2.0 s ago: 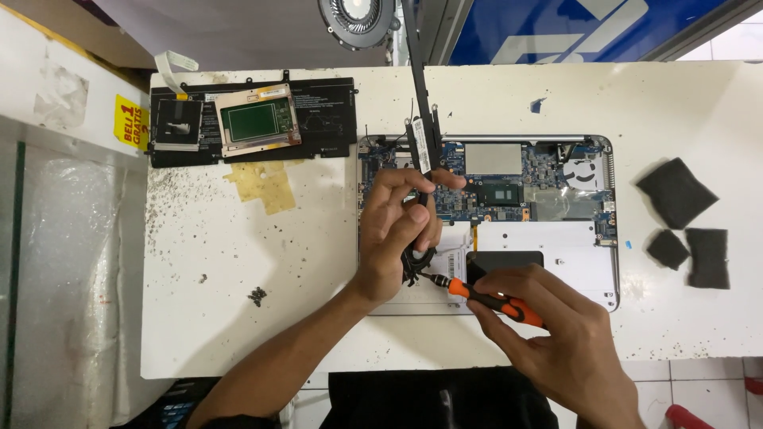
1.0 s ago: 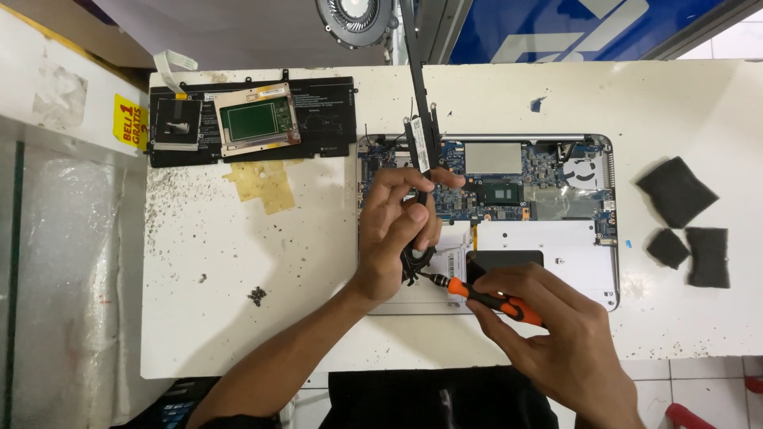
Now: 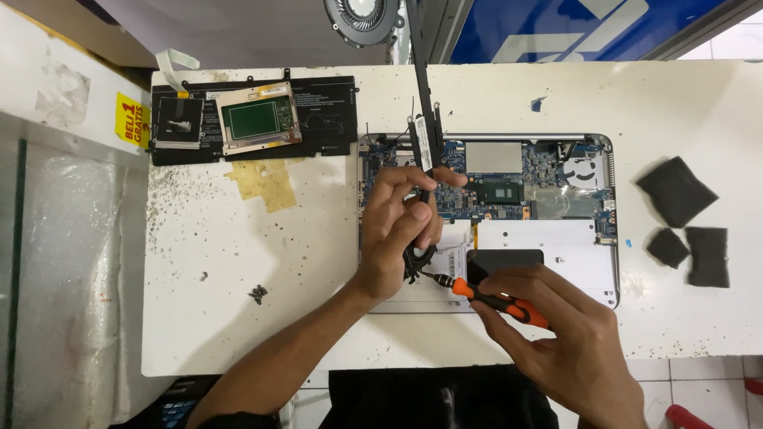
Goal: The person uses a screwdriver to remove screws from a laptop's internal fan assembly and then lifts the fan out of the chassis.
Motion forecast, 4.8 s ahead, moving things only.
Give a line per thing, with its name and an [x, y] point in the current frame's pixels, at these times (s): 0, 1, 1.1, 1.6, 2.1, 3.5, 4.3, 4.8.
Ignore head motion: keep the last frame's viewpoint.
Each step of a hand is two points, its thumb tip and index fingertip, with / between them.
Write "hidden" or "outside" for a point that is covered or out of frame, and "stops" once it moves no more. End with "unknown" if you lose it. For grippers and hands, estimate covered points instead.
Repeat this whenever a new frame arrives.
black dual-fan heatsink assembly: [427, 141] [438, 141] [440, 141] [458, 149] [459, 149] [443, 137] stops
orange and black screwdriver: [489, 299] [524, 260] [550, 271] [516, 289] [492, 275] [261, 236] [255, 225] [257, 233]
left hand: [425, 208]/[431, 191] [458, 224]/[466, 223] [466, 230]/[469, 223] [473, 243]/[472, 243] [466, 248]/[474, 243] [422, 187]/[443, 190] [429, 194]/[450, 197] [432, 194]/[452, 197]
right hand: [477, 308]/[483, 295] [532, 273]/[523, 249] [519, 280]/[537, 260] [546, 245]/[483, 239] [471, 267]/[481, 248] [286, 231]/[283, 238] [280, 235]/[272, 227] [287, 228]/[281, 232]

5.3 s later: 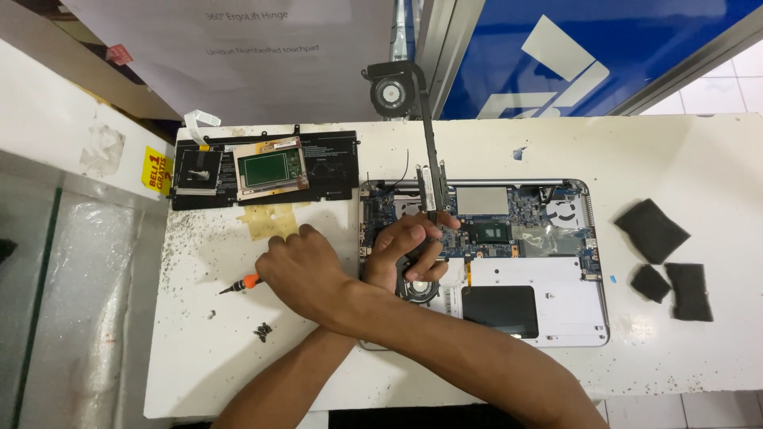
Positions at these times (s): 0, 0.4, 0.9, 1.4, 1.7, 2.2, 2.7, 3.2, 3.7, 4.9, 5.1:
black dual-fan heatsink assembly: [433, 187] [433, 188] [435, 187] [435, 188] [435, 188] [436, 188] [437, 190] [440, 194] [441, 192] [403, 168] [402, 167]
orange and black screwdriver: [263, 275] [265, 273] [268, 278] [271, 276] [269, 256] [273, 252] [280, 243] [294, 243] [312, 227] [457, 317] [457, 313]
left hand: [421, 232]/[438, 235] [422, 233]/[439, 237] [424, 232]/[443, 235] [425, 234]/[444, 237] [426, 233]/[445, 237] [428, 233]/[446, 237] [426, 231]/[446, 234] [430, 230]/[451, 231] [431, 230]/[450, 231] [398, 214]/[414, 221] [400, 216]/[416, 222]
right hand: [291, 266]/[288, 278] [295, 268]/[292, 278] [296, 271]/[289, 280] [297, 270]/[294, 277] [288, 256]/[281, 248] [286, 256]/[282, 245] [292, 248]/[289, 240] [306, 254]/[297, 221] [286, 238]/[263, 230] [402, 311]/[431, 278] [402, 309]/[433, 276]

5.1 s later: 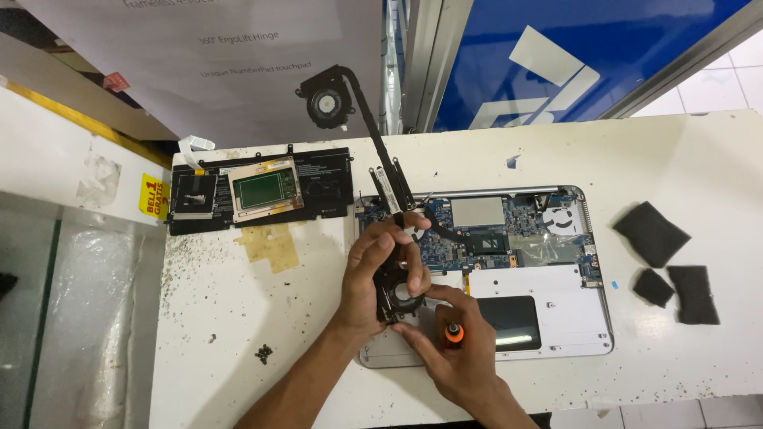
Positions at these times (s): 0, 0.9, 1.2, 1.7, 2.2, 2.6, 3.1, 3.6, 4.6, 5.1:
black dual-fan heatsink assembly: [391, 188] [393, 189] [391, 190] [392, 191] [404, 179] [392, 173] [380, 173] [388, 179] [393, 197] [397, 202]
orange and black screwdriver: [454, 331] [457, 318] [460, 315] [469, 317] [483, 312] [485, 301] [490, 304] [493, 306] [490, 312] [496, 314]
left hand: [390, 239]/[406, 245] [398, 250]/[415, 257] [411, 267]/[426, 268] [421, 277]/[394, 247] [440, 277]/[476, 260] [437, 264]/[462, 270] [435, 259]/[460, 265] [441, 268]/[467, 267] [439, 267]/[467, 252] [442, 271]/[470, 257]
right hand: [398, 329]/[428, 294] [400, 322]/[423, 310] [412, 318]/[425, 314] [421, 314]/[431, 314] [434, 303]/[434, 300] [435, 296]/[433, 295] [437, 303]/[439, 294] [441, 295]/[449, 324] [481, 314]/[461, 309] [485, 318]/[480, 277]

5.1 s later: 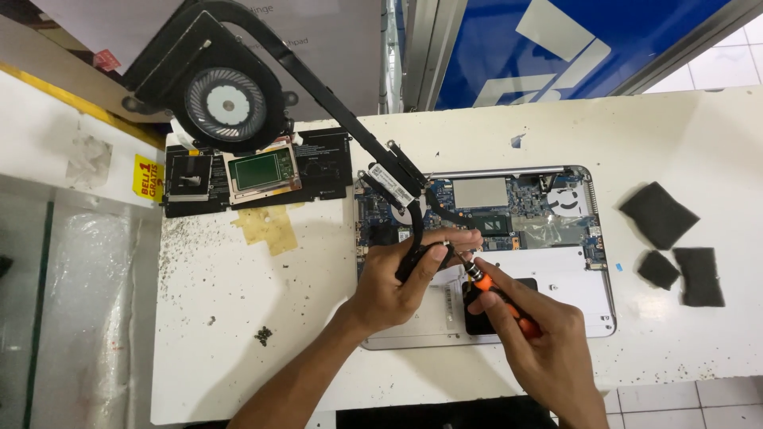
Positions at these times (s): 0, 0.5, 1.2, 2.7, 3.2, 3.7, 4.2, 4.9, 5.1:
black dual-fan heatsink assembly: [395, 178] [430, 201] [428, 199] [409, 193] [405, 189] stops
right hand: [485, 298]/[480, 257] [504, 293]/[489, 300] [484, 290]/[491, 290] [488, 289]/[499, 278] [480, 291]/[496, 276] [485, 294]/[492, 277] [488, 296]/[524, 264] [495, 297]/[521, 271] [508, 287]/[527, 261]

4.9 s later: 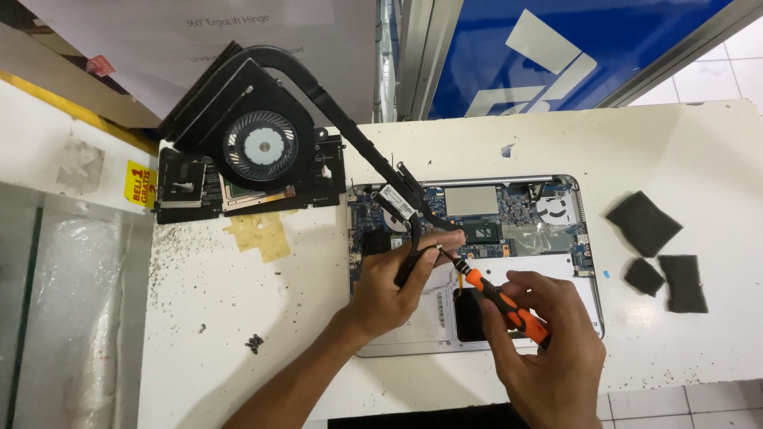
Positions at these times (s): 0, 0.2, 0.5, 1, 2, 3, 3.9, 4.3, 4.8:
right hand: [487, 304]/[512, 278] [500, 294]/[518, 269] [508, 294]/[526, 268] [502, 300]/[525, 272] [483, 306]/[506, 284] [502, 295]/[521, 274] [498, 298]/[508, 281] [487, 302]/[499, 288] [485, 303]/[497, 285]

